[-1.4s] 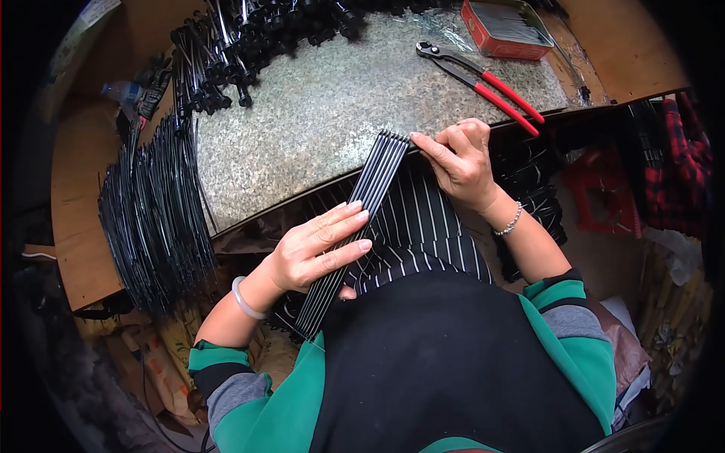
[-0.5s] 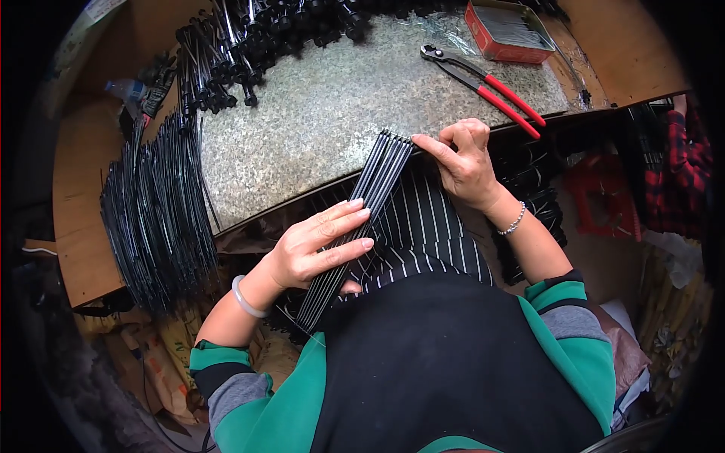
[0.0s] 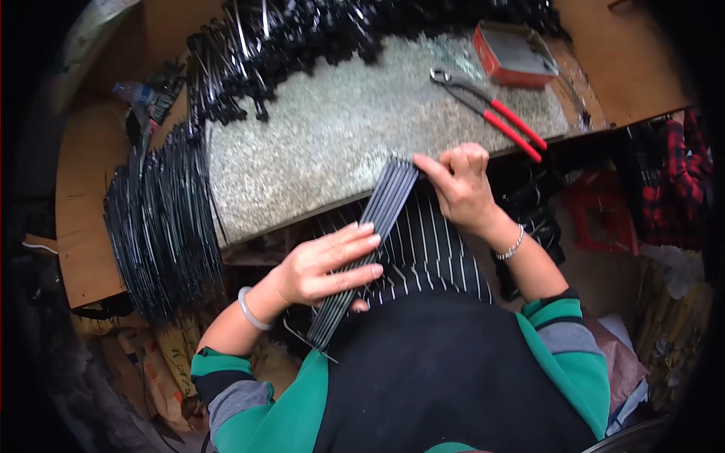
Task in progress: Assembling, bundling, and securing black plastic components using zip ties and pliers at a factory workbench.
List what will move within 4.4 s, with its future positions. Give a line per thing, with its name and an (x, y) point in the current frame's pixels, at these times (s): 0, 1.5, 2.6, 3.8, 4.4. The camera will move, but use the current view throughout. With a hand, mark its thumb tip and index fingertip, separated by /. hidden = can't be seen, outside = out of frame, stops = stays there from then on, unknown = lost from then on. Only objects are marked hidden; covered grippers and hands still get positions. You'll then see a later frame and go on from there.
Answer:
wired bundle of black umbrella ribs: (365, 249) (618, 294) (572, 230) (403, 196) (391, 190)
metal umbrella shaft with black ends: (571, 91) (563, 75) (447, 33) (334, 231) (345, 219)
left hand: (365, 309)/(377, 266) (579, 111)/(582, 110) unknown
right hand: (439, 178)/(419, 160) (605, 289)/(597, 276) (562, 242)/(546, 223) (393, 215)/(374, 208) (377, 203)/(368, 205)

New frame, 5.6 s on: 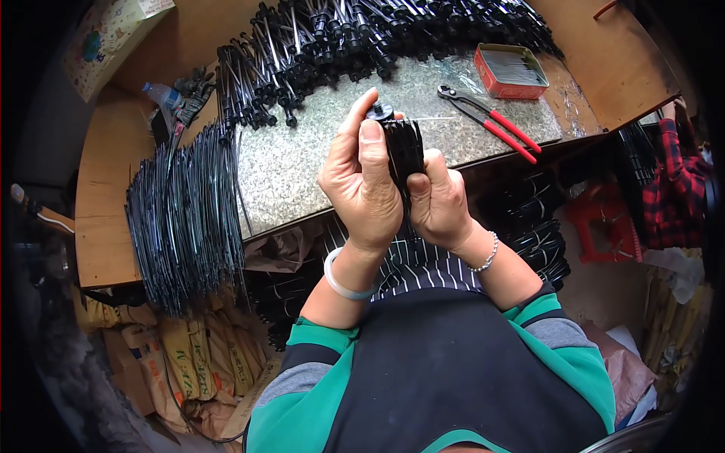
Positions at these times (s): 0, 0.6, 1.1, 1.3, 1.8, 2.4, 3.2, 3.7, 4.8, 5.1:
wired bundle of black umbrella ribs: (408, 176) (407, 174) (404, 178) (404, 180) (404, 187) (405, 186) (389, 215) (343, 202) (347, 185) (352, 193)
metal umbrella shaft with black ends: (393, 176) (395, 173) (393, 177) (391, 179) (398, 186) (402, 186) (388, 207) (340, 191) (346, 173) (351, 183)
red-handled pliers: (488, 118) (488, 118) (488, 118) (488, 118) (488, 118) (488, 118) (488, 118) (486, 113) (441, 187) (443, 228)
left hand: (373, 125)/(368, 93) (362, 135)/(370, 108) (379, 138)/(387, 108) (365, 138)/(360, 105) (371, 144)/(373, 113) (351, 140)/(387, 112) (421, 189)/(402, 154) (375, 165)/(383, 155) (371, 157)/(378, 145) (383, 166)/(388, 150)
right hand: (404, 175)/(404, 160) (407, 168)/(398, 161) (404, 175)/(410, 151) (411, 180)/(414, 158) (412, 174)/(408, 155) (414, 178)/(412, 166) (401, 230)/(414, 168) (492, 133)/(502, 121) (477, 230)/(477, 207) (487, 301)/(474, 269)

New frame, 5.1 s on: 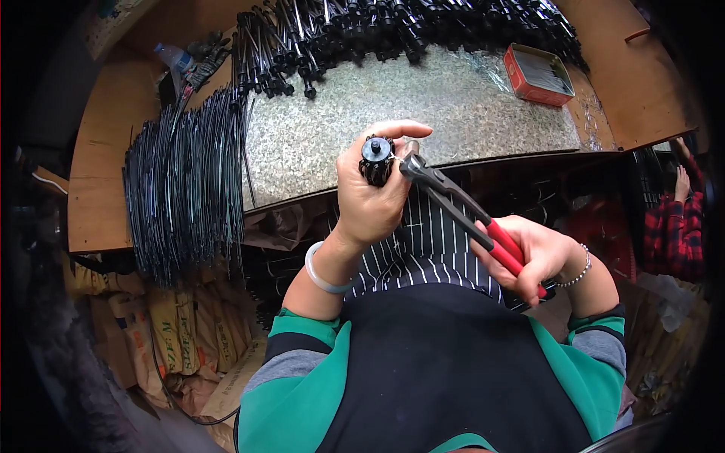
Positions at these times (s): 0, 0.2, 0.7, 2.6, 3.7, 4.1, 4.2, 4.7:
wired bundle of black umbrella ribs: (376, 172) (368, 172) (374, 178) (509, 80) (465, 82) (459, 86) (465, 83) (447, 81)
metal umbrella shaft with black ends: (376, 161) (368, 160) (375, 166) (535, 59) (460, 15) (460, 18) (458, 18) (438, 25)
red-handled pliers: (470, 221) (470, 193) (468, 227) (539, 120) stops
left hand: (413, 147)/(420, 132) (419, 150)/(411, 126) (413, 154)/(421, 140) (439, 152)/(456, 140) (475, 27)/outside (470, 32)/outside (470, 35)/outside (455, 37)/outside
right hand: (505, 301)/(492, 266) (495, 218)/(505, 184) (507, 306)/(479, 280) (487, 80)/(459, 59) (479, 73)/(519, 17) (475, 86)/(499, 25) (478, 78)/(502, 22) (446, 87)/(469, 72)

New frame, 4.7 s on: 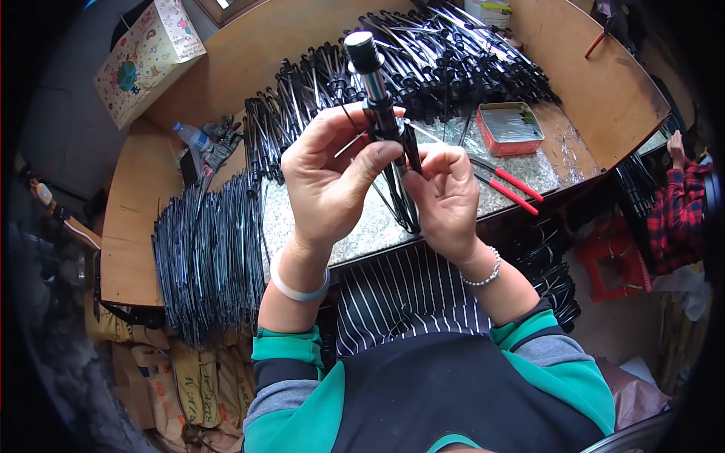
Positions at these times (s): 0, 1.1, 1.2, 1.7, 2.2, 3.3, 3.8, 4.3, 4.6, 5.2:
wired bundle of black umbrella ribs: (400, 179) (404, 187) (404, 187) (396, 187) (421, 179) (422, 189) (425, 181) (429, 185) (428, 184) (414, 180)
metal umbrella shaft with black ends: (387, 134) (383, 148) (385, 145) (384, 137) (419, 122) (413, 138) (411, 136) (418, 135) (415, 133) (402, 136)
left hand: (394, 150)/(377, 108) (401, 170)/(363, 139) (400, 170)/(363, 142) (406, 167)/(365, 136) (293, 277)/(136, 231) (413, 164)/(412, 109) (419, 160)/(417, 107) (420, 151)/(422, 107) (414, 143)/(412, 96) (415, 154)/(392, 92)
right hand: (406, 178)/(423, 161) (413, 194)/(414, 165) (415, 193)/(412, 166) (410, 189)/(407, 158) (426, 168)/(421, 137) (429, 180)/(401, 154) (416, 197)/(417, 172) (422, 194)/(428, 169) (424, 185)/(428, 163) (414, 186)/(417, 167)

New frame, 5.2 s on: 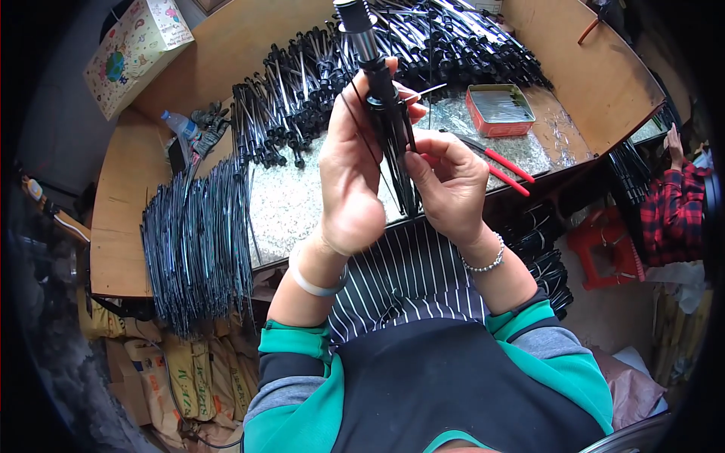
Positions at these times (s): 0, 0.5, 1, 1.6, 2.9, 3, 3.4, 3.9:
wired bundle of black umbrella ribs: (399, 153) (378, 143) (376, 241) (339, 250) (332, 235) (334, 240) stops
metal umbrella shaft with black ends: (386, 108) (369, 117) (358, 219) (328, 236) (325, 216) (328, 221) (327, 228) (328, 228)
red-handled pliers: (487, 160) (487, 160) (487, 160) (475, 159) (412, 233) (411, 259) (416, 273) (410, 258)
left hand: (398, 121)/(376, 63) (401, 125)/(366, 72) (408, 220)/(408, 200) (364, 217)/(361, 188) (356, 213)/(352, 183) (361, 214)/(358, 185) (365, 222)/(360, 191) (366, 227)/(366, 200)
right hand: (400, 160)/(403, 142) (399, 174)/(412, 165) (420, 253)/(390, 235) (482, 181)/(492, 173) (455, 253)/(467, 236) (458, 295)/(462, 274) (466, 317)/(446, 297) (442, 295)/(421, 261)

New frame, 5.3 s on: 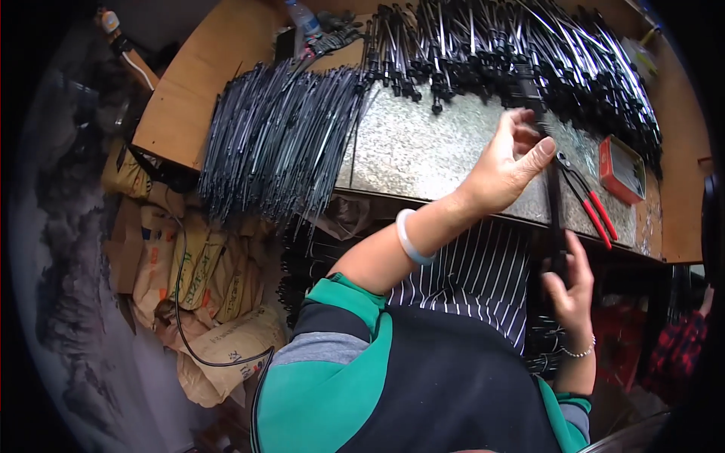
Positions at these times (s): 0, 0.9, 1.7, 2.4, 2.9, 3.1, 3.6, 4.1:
wired bundle of black umbrella ribs: (553, 193) (667, 248) stops
metal umbrella shaft with black ends: (547, 164) (666, 228) stops
loose bunch of black umbrella ribs: hidden hidden (269, 124) (546, 50) (528, 181) (499, 213) (512, 224) (540, 217)
left hand: (536, 135)/(522, 113) (278, 105)/(267, 101) (279, 95)/(268, 99) (545, 101)/(544, 77) (489, 263)/(491, 276) (474, 276)/(473, 296) (489, 279)/(487, 300) (509, 332)/(514, 329)
right hand: (552, 273)/(569, 232) outside/(411, 423) (473, 227)/(484, 226) (507, 101)/(548, 32) (541, 108)/(544, 105) (563, 174)/(592, 152) (574, 218)/(577, 221) (519, 278)/(512, 259)

